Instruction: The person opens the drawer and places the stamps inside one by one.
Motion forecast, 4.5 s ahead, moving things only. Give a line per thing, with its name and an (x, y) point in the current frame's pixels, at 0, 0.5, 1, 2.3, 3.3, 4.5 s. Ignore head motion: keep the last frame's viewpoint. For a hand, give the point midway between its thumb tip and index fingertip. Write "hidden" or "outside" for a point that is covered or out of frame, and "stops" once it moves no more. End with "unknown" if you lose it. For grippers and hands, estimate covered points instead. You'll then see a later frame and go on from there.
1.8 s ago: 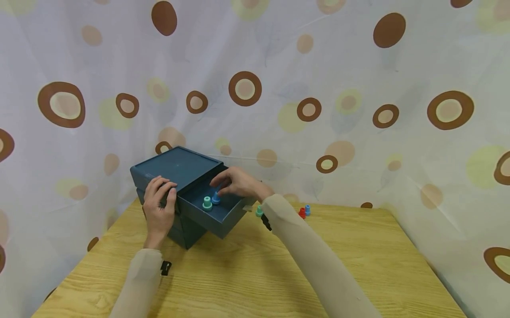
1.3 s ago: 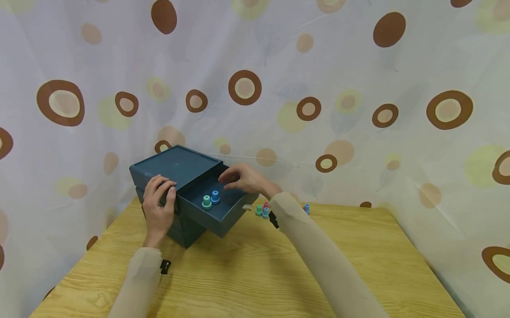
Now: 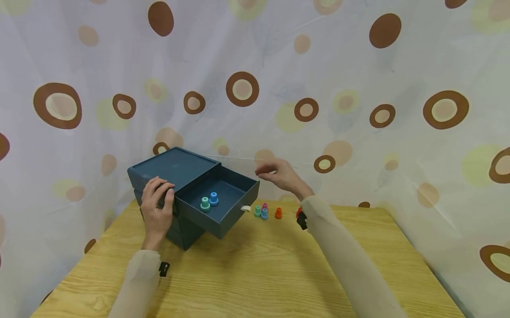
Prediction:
orange stamp: (278, 214) (278, 214) (278, 214) (278, 215) (277, 212) (272, 190)
right hand: (263, 174) (274, 184) (282, 198) (283, 211) (280, 209) (276, 189)

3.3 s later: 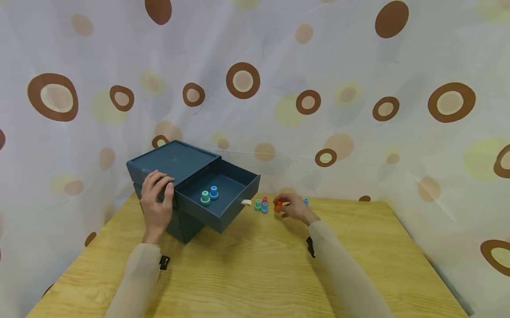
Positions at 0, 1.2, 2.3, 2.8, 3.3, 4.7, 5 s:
orange stamp: (277, 207) (273, 184) (261, 165) (249, 167) (237, 170) (226, 185) (224, 188)
right hand: (280, 203) (277, 183) (267, 161) (256, 163) (242, 165) (231, 180) (229, 178)

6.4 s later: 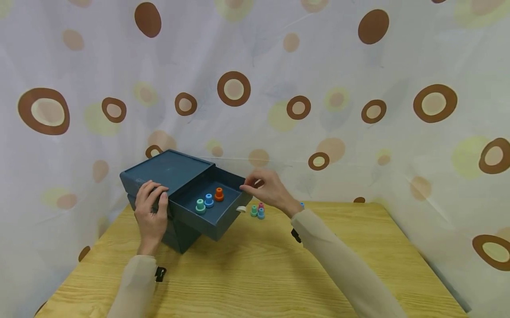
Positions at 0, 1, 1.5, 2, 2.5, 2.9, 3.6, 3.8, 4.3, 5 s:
dark teal drawer with white handle: (213, 201) (212, 201) (212, 201) (209, 199) (205, 197) (203, 195) (200, 193) (197, 192) (194, 189) (194, 189)
right hand: (248, 187) (246, 208) (244, 207) (237, 203) (230, 200) (225, 197) (215, 192) (213, 191) (210, 189) (211, 194)

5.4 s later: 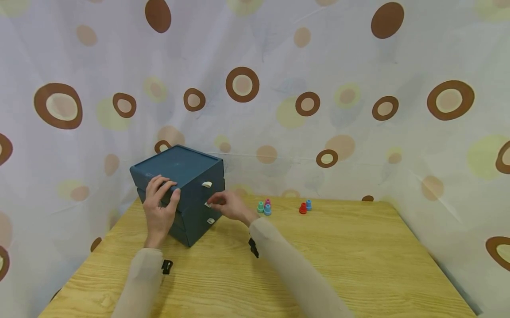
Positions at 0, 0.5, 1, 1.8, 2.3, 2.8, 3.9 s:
dark teal drawer with white handle: (202, 206) (203, 206) (208, 208) (212, 210) (215, 211) (217, 212) (219, 212)
right hand: (217, 203) (216, 205) (222, 208) (235, 212) (240, 216) (243, 218) (247, 220)

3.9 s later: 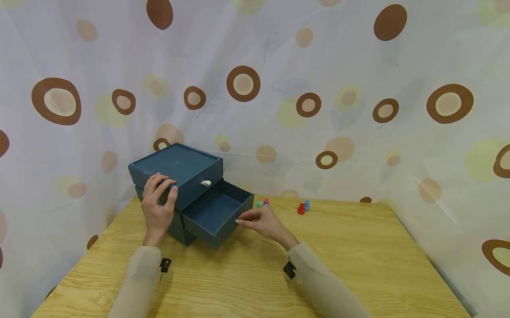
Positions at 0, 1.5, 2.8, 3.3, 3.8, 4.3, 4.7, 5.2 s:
light blue stamp: (266, 210) (266, 210) (265, 211) (265, 213) (266, 217) (267, 219) (263, 220) (261, 206)
right hand: (245, 219) (275, 205) (272, 206) (270, 209) (272, 213) (271, 216) (268, 213) (267, 202)

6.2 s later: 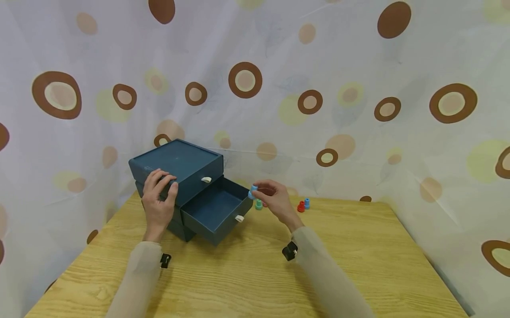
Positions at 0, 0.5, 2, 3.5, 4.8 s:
light blue stamp: (253, 192) (237, 192) (205, 207) (203, 215) (203, 215)
right hand: (259, 188) (244, 187) (211, 204) (224, 203) (250, 193)

